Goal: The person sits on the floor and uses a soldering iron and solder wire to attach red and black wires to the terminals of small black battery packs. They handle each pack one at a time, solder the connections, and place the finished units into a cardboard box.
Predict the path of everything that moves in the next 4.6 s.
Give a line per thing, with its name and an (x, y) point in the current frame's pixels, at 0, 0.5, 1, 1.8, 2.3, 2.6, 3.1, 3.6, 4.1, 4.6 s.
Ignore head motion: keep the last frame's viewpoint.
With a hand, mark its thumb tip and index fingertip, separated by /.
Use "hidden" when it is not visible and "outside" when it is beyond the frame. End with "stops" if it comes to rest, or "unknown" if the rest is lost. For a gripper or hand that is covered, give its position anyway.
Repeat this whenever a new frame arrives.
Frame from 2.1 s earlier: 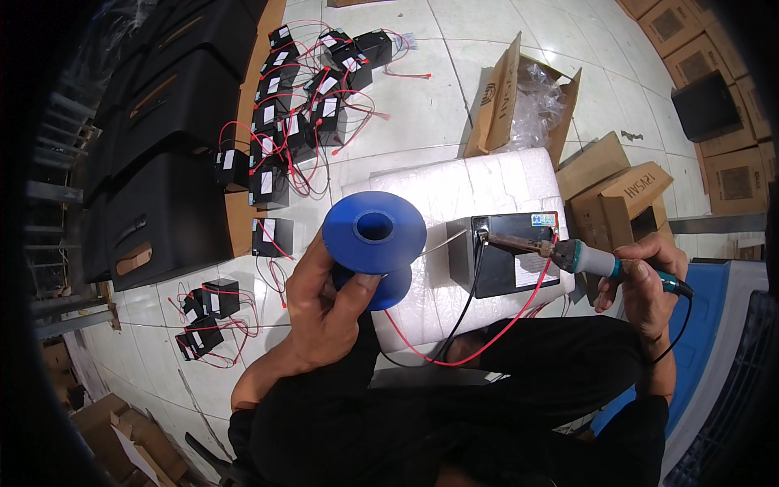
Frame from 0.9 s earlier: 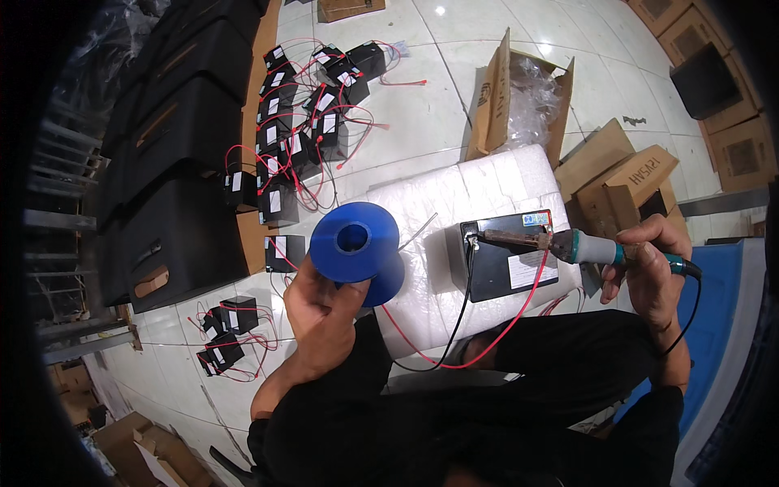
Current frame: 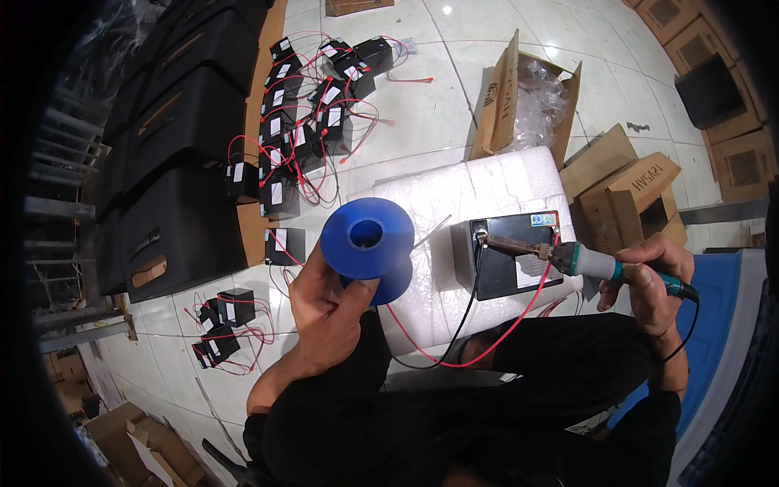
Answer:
blue solder wire spool: (368, 247) (368, 247) (367, 247) (306, 248) (262, 249) (223, 228) (220, 203) (329, 206) (375, 218) (394, 230)
teal and grey soldering iron: (587, 262) (587, 262) (596, 256) (675, 237) (649, 301) (649, 344) (603, 307) hidden hidden hidden
black battery with soldered leads: (509, 254) (509, 254) (509, 254) (509, 254) (509, 254) (509, 254) (509, 254) (509, 254) (509, 254) (485, 231)
left hand: (371, 275)/(358, 226) (372, 274)/(359, 225) (370, 273)/(359, 229) (307, 269)/(290, 225) (223, 305)/(215, 198) (191, 232)/(201, 177) (189, 216)/(189, 175) (328, 212)/(327, 194) (389, 235)/(345, 190) (398, 259)/(365, 197)
right hand: (638, 268)/(621, 262) (637, 269)/(622, 261) (653, 263)/(630, 255) (713, 280)/(697, 250) (659, 342)/(658, 322) (637, 354)/(643, 349) (593, 319)/(596, 316) (641, 305)/(644, 293) (518, 335)/(539, 313) (495, 260)/(504, 195)

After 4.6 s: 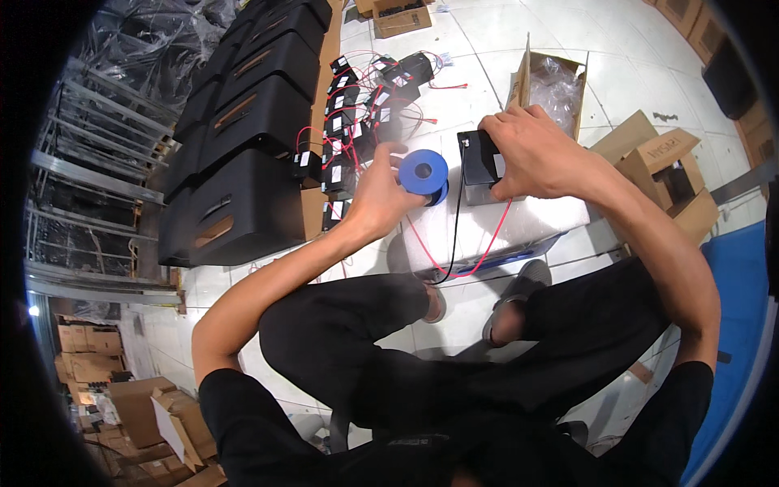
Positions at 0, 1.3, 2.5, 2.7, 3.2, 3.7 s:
black battery with soldered leads: (487, 164) (491, 202) (521, 190) (526, 196) (509, 204) (487, 179)
left hand: (423, 197)/(400, 150) (458, 254)/(455, 262) (517, 242)/(482, 153) (522, 261)/(489, 191) (506, 267)/(488, 196) (486, 248)/(461, 139)
right hand: (498, 189)/(497, 135) (514, 201)/(508, 180) (554, 242)/(549, 141) (552, 249)/(533, 161) (539, 251)/(528, 174) (560, 247)/(549, 98)

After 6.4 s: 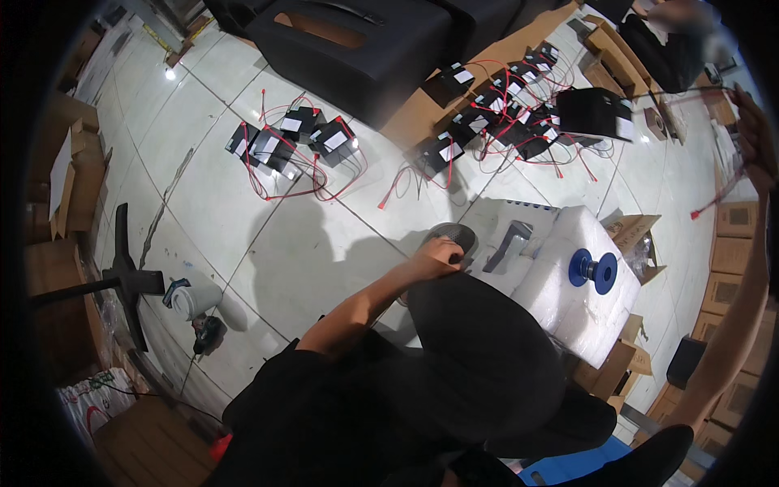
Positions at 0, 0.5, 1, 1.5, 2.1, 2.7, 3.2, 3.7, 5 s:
black battery with soldered leads: (594, 116) (456, 102) (434, 102) (427, 118) (436, 111) stops
left hand: (460, 264)/(458, 257) (464, 266)/(459, 262) (465, 266)/(460, 260) (466, 266)/(460, 261) (454, 260)/(449, 253) (418, 225)/(419, 217) (425, 169)/(428, 163) (406, 204)/(407, 198) (413, 202)/(412, 198)
right hand: (724, 73)/(710, 74) (533, 11)/(528, 23) (473, 32)/(466, 43) (481, 85)/(484, 99) (656, 224)/(655, 206) (567, 396)/(560, 394) (611, 383)/(609, 384) (615, 362)/(620, 357) (609, 371)/(610, 381)

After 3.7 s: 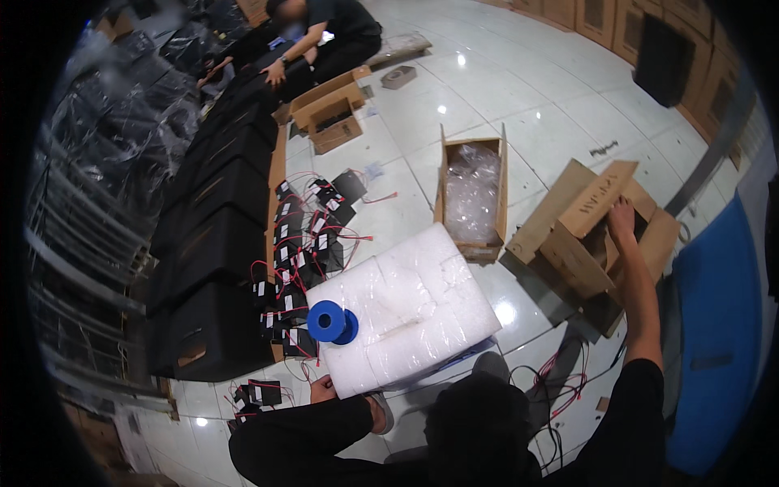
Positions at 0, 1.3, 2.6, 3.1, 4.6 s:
black battery with white label: hidden (619, 222) (411, 315) stops
clear plastic bag: hidden (619, 222) (410, 326) (406, 332) (406, 334)
left hand: (329, 379)/(327, 375) (320, 378)/(321, 375) (415, 347)/(389, 285) (413, 347)/(386, 289) (401, 361)/(392, 305)
right hand: (610, 212)/(609, 201) (608, 235)/(627, 230) (436, 343)/(378, 297) (405, 332)/(374, 309) (477, 210)/(479, 211)

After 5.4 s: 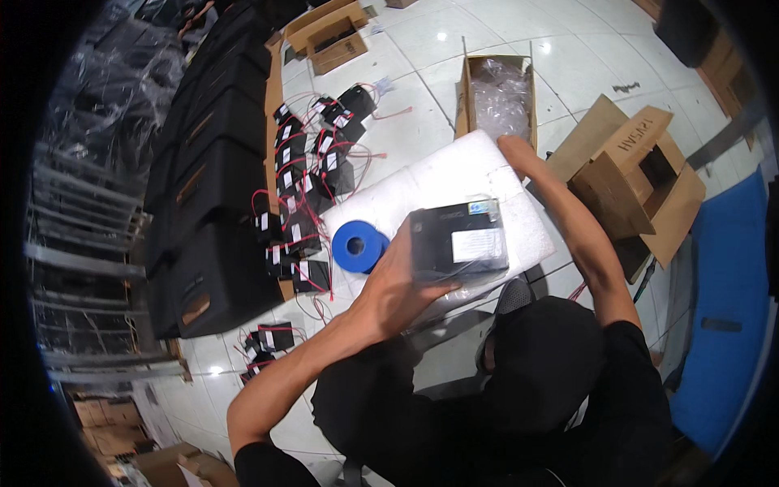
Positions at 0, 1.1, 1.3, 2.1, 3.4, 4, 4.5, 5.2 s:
blue solder wire spool: (359, 246) (359, 246) (359, 246) (359, 246) (359, 246) (362, 243) (342, 251) (333, 231)
black battery with white label: (458, 241) (465, 232) (459, 232) (447, 229) (454, 201) (447, 221) (410, 258) (421, 248)
clear plastic bag: (455, 275) (487, 230) (488, 234) (464, 200) (502, 109) stops
left hand: (455, 286)/(428, 216) (471, 270)/(440, 208) (473, 269)/(445, 213) (381, 277)/(381, 256) (338, 250)/(327, 193) (386, 255)/(355, 220) (365, 253)/(349, 234) (302, 249)/(290, 228)
right hand: (493, 151)/(500, 154) (481, 278)/(460, 164) (472, 264)/(461, 188) (473, 253)/(428, 158) (491, 154)/(504, 154) (485, 243)/(451, 157) (442, 275)/(399, 207) (642, 288)/(640, 286)

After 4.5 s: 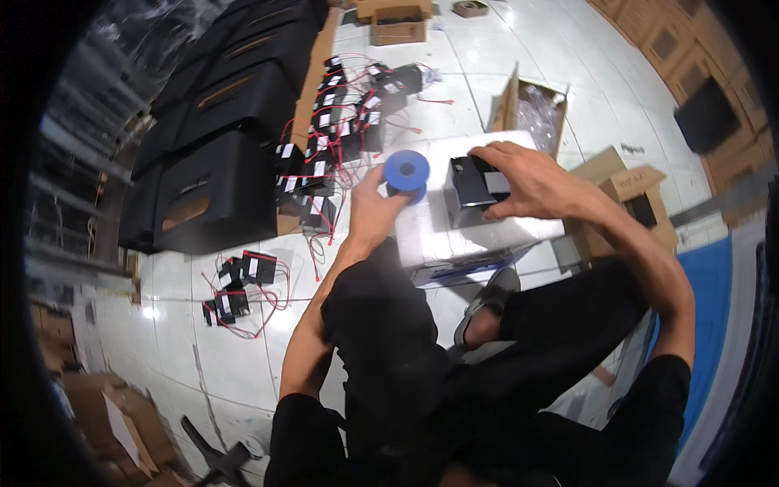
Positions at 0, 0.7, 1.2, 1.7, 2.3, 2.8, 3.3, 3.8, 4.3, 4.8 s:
blue solder wire spool: (407, 175) (414, 152) stops
red and black wire lead: hidden (571, 314) (555, 322) (603, 308) (446, 178) (471, 242) (515, 235) (512, 236) (459, 224) (516, 197)
left hand: (414, 189)/(403, 170) (349, 171)/(342, 151) (339, 181)/(337, 172) (340, 185)/(342, 177) (402, 214)/(448, 144) (521, 161)/(523, 180) (526, 220)/(526, 216) (517, 251)/(518, 248) (473, 194)/(478, 214) (514, 216)/(526, 238)
right hand: (492, 214)/(476, 152) (612, 301)/(610, 302) (559, 326)/(558, 320) (604, 318)/(608, 314) (651, 272)/(657, 263) (528, 278)/(522, 269) (527, 193)/(528, 212) (538, 198)/(540, 220) (540, 171)/(545, 202) (523, 172)/(518, 199)

